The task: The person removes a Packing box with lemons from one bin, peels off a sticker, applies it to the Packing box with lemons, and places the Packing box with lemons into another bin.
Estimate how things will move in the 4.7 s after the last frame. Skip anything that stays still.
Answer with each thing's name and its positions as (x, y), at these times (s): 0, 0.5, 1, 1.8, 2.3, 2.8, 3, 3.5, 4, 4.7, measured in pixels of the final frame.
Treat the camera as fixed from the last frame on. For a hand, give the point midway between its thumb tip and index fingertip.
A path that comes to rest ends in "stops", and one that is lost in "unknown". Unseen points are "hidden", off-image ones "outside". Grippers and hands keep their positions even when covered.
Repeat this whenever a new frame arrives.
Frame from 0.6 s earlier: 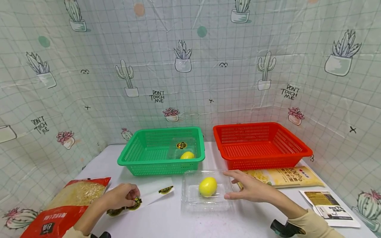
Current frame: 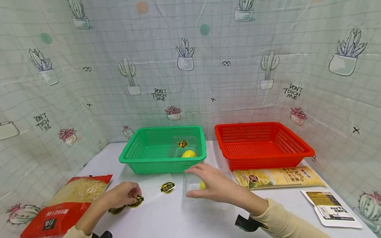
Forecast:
black and yellow sticker: (136, 201) (135, 199) (137, 200) (137, 197) (138, 198) (139, 197) (140, 198) (140, 197) (142, 188) (172, 171)
left hand: (141, 198) (133, 195) (134, 198) (135, 196) (136, 194) (137, 192) (137, 191) (136, 196) (135, 191) (168, 168)
right hand: (187, 183) (143, 197) (141, 196) (141, 196) (141, 193) (142, 191) (142, 191) (142, 191) (146, 182) (176, 167)

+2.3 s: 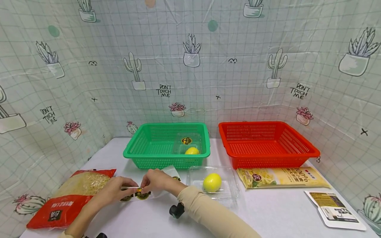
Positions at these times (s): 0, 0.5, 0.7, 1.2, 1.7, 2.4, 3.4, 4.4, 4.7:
black and yellow sticker: (142, 194) (143, 193) (144, 193) (144, 193) (147, 184) (177, 168) (199, 163) (211, 175) (211, 177)
left hand: (140, 189) (141, 188) (141, 187) (140, 192) (139, 187) (172, 165) (194, 162) (207, 171) (207, 173)
right hand: (145, 189) (146, 187) (146, 187) (146, 187) (151, 178) (180, 164) (207, 159) (217, 174) (218, 176)

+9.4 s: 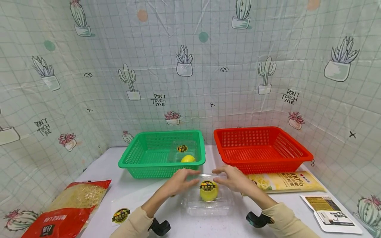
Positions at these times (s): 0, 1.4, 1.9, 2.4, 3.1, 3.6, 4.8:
clear plastic box with lemon: (208, 194) (205, 194) (199, 171) (184, 158) (163, 147) (154, 149) (152, 156)
black and yellow sticker: (208, 186) (206, 183) (199, 163) (185, 149) (162, 137) (154, 139) (151, 150)
left hand: (201, 175) (190, 174) (180, 156) (170, 147) (151, 141) (145, 144) (143, 156)
right hand: (214, 175) (226, 190) (221, 169) (205, 149) (181, 135) (165, 146) (163, 156)

